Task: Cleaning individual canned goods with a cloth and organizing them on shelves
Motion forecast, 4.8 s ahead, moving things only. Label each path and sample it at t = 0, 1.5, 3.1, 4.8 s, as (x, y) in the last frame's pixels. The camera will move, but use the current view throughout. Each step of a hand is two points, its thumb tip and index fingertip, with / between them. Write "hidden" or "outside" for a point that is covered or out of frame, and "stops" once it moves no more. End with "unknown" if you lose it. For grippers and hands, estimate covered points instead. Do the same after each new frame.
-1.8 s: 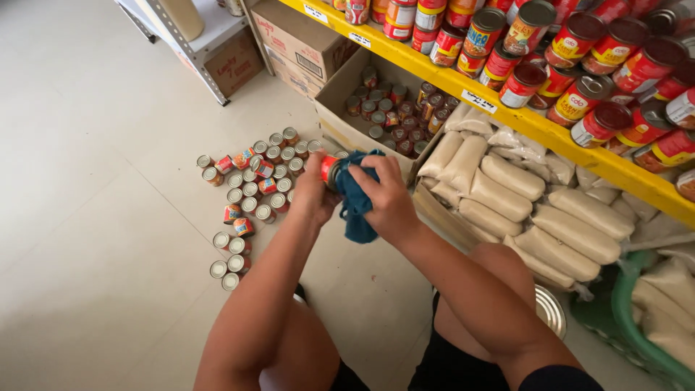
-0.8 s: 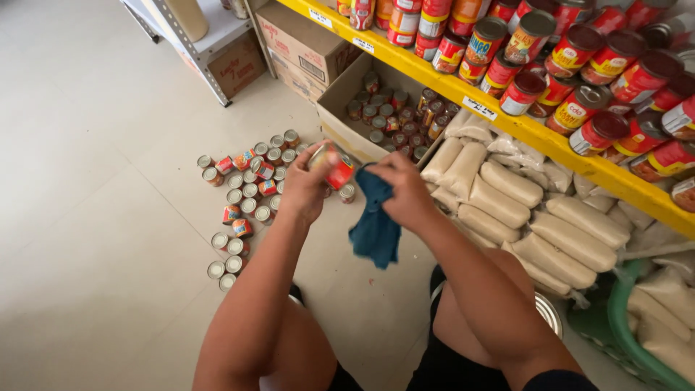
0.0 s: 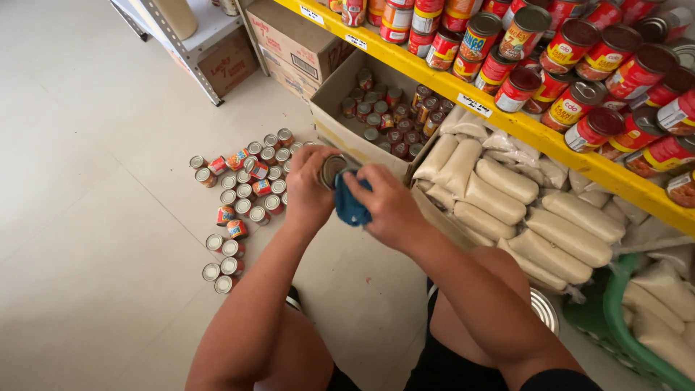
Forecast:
blue cloth: (351, 199) (360, 248) hidden (504, 246)
red-labelled food can: (332, 172) (335, 188) outside hidden
left hand: (344, 173)/(340, 155) (367, 201)/(350, 168) outside (334, 181)/(328, 157)
right hand: (359, 205)/(343, 177) (356, 204)/(344, 204) unknown

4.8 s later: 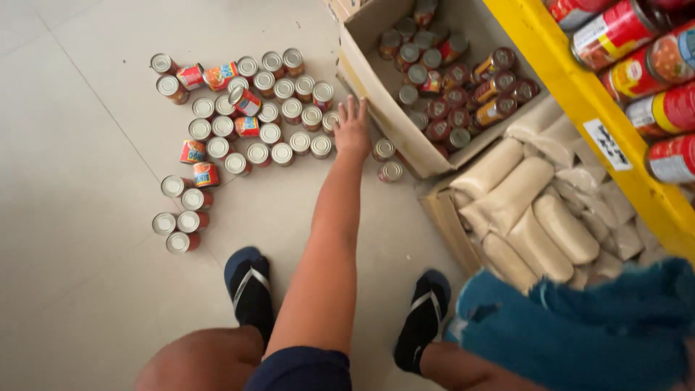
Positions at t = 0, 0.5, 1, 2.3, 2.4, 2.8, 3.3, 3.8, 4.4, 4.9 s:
blue cloth: (576, 326) (553, 265) (502, 214) (398, 295) (391, 278) (429, 250) (392, 272) (377, 279) (368, 276) (381, 269)
red-labelled food can: (332, 123) (354, 104) (419, 131) hidden hidden (344, 195) hidden hidden hidden (358, 199)
left hand: (360, 134)/(361, 101) (358, 108)/(346, 105) (440, 171)/(437, 94) (416, 260)/(416, 240) (414, 260)/(410, 246) (337, 241)/(353, 183) (348, 248)/(373, 197) (348, 247)/(371, 183) (346, 239)/(360, 179) (352, 223)/(376, 172)
right hand: (585, 371)/(608, 335) (646, 237)/(639, 232) (559, 195)/(551, 175) (401, 318)/(427, 290) (404, 303)/(422, 267) (450, 224)/(436, 224) (372, 296)/(402, 261) (368, 306)/(384, 269) (364, 297)/(377, 256) (387, 272)/(397, 231)

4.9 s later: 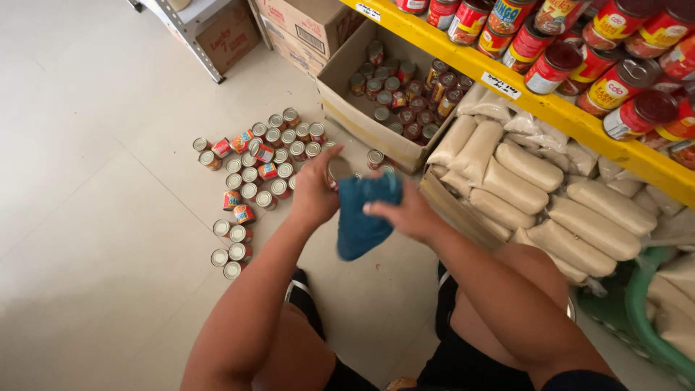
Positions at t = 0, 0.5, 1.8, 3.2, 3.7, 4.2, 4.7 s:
blue cloth: (365, 213) (408, 176) (419, 163) (352, 197) (358, 202) (379, 180) (369, 176)
red-labelled food can: (339, 173) (357, 166) (342, 152) (335, 154) (325, 150) (340, 157) (335, 161)
left hand: (339, 189)/(343, 148) (359, 184)/(366, 147) (364, 154)/(341, 132) (330, 130)/(329, 147) (312, 122)/(321, 139) (325, 129)/(338, 150) (327, 132)/(331, 155)
right hand: (368, 213)/(369, 184) (408, 162)/(422, 151) (432, 145)/(422, 133) (352, 220)/(357, 200) (360, 212)/(359, 189) (372, 186)/(380, 171) (374, 198)/(384, 197)

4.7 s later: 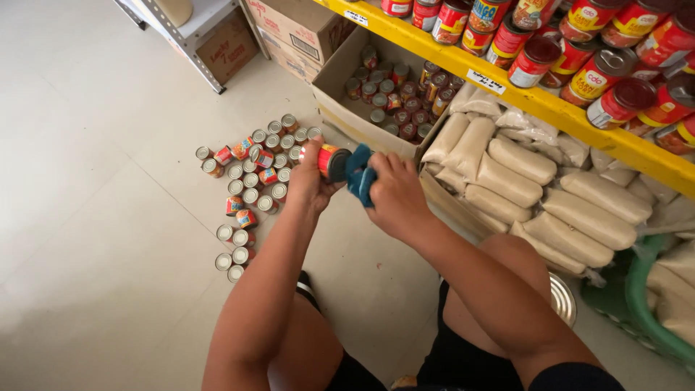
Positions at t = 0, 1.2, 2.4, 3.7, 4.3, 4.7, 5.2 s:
blue cloth: (362, 174) (388, 154) (361, 158) (368, 164) (352, 180) (359, 172) (400, 151)
red-labelled food can: (328, 162) (324, 141) (336, 156) (344, 159) (342, 145) (341, 158) (357, 159)
left hand: (319, 133)/(325, 156) (295, 124)/(328, 148) (321, 131)/(344, 157) (333, 135)/(348, 157) (332, 132)/(346, 150) (334, 139)/(342, 151) (338, 136)/(364, 155)
right hand: (367, 196)/(377, 195) (377, 170)/(397, 145) (363, 175)/(344, 149) (371, 164)/(358, 141) (353, 187)/(350, 158) (351, 181)/(345, 162) (403, 142)/(408, 128)

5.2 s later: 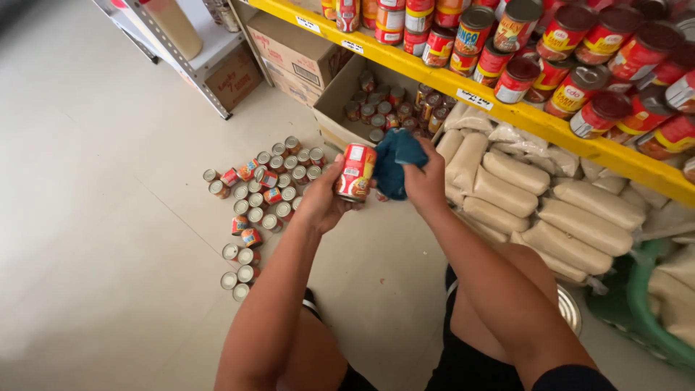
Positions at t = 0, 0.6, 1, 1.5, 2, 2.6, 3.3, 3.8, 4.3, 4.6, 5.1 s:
blue cloth: (396, 163) (379, 167) (371, 184) (357, 203) (350, 214) (370, 187) (353, 207) (391, 176) (353, 185) (343, 206) (397, 174)
red-labelled food can: (355, 172) (348, 173) (350, 180) (352, 164) (349, 170) (348, 174) (346, 172) (327, 174) (321, 171) (315, 167) (334, 169)
left hand: (337, 151)/(362, 168) (334, 146)/(351, 167) (346, 155)/(355, 175) (343, 152)/(353, 167) (341, 158)/(348, 174) (340, 153)/(355, 169) (329, 154)/(345, 173) (310, 144)/(329, 161) (316, 149)/(326, 163) (325, 152)/(322, 165) (344, 187)/(343, 151)
right hand: (399, 155)/(403, 141) (368, 173)/(365, 152) (368, 178)/(361, 157) (360, 205)/(346, 183) (349, 212)/(337, 192) (364, 189)/(357, 173) (345, 211)/(336, 191) (395, 150)/(400, 153) (356, 195)/(345, 177) (347, 212)/(333, 196) (406, 151)/(413, 146)

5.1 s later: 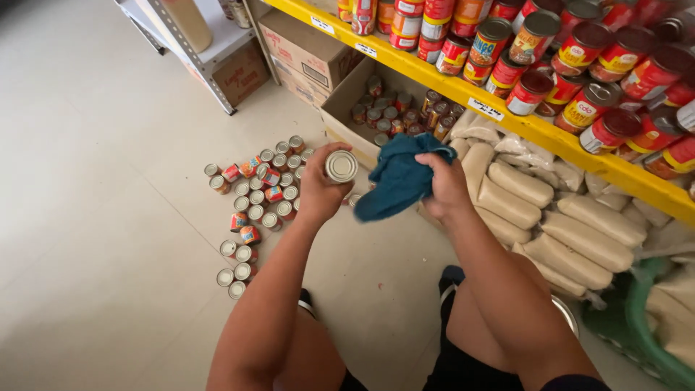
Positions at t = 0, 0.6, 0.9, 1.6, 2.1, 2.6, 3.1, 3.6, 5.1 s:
blue cloth: (402, 176) (366, 198) (389, 241) (386, 180) (363, 157) (372, 190) (348, 189) (348, 188) hidden
red-labelled food can: (340, 167) (351, 183) (346, 182) (379, 211) (368, 182) (477, 141) outside outside hidden
left hand: (348, 186)/(350, 150) (359, 190)/(364, 173) (354, 201)/(351, 172) (379, 215)/(385, 197) (373, 179)/(371, 174) (366, 170)/(376, 180) (351, 177)/(357, 179) (351, 176)/(355, 176) (273, 375)/(263, 377)
right hand: (411, 154)/(418, 150) (372, 207)/(358, 181) (387, 219)/(372, 203) (393, 171)/(379, 167) (380, 199)/(395, 153) (464, 156)/(491, 111) outside outside unknown

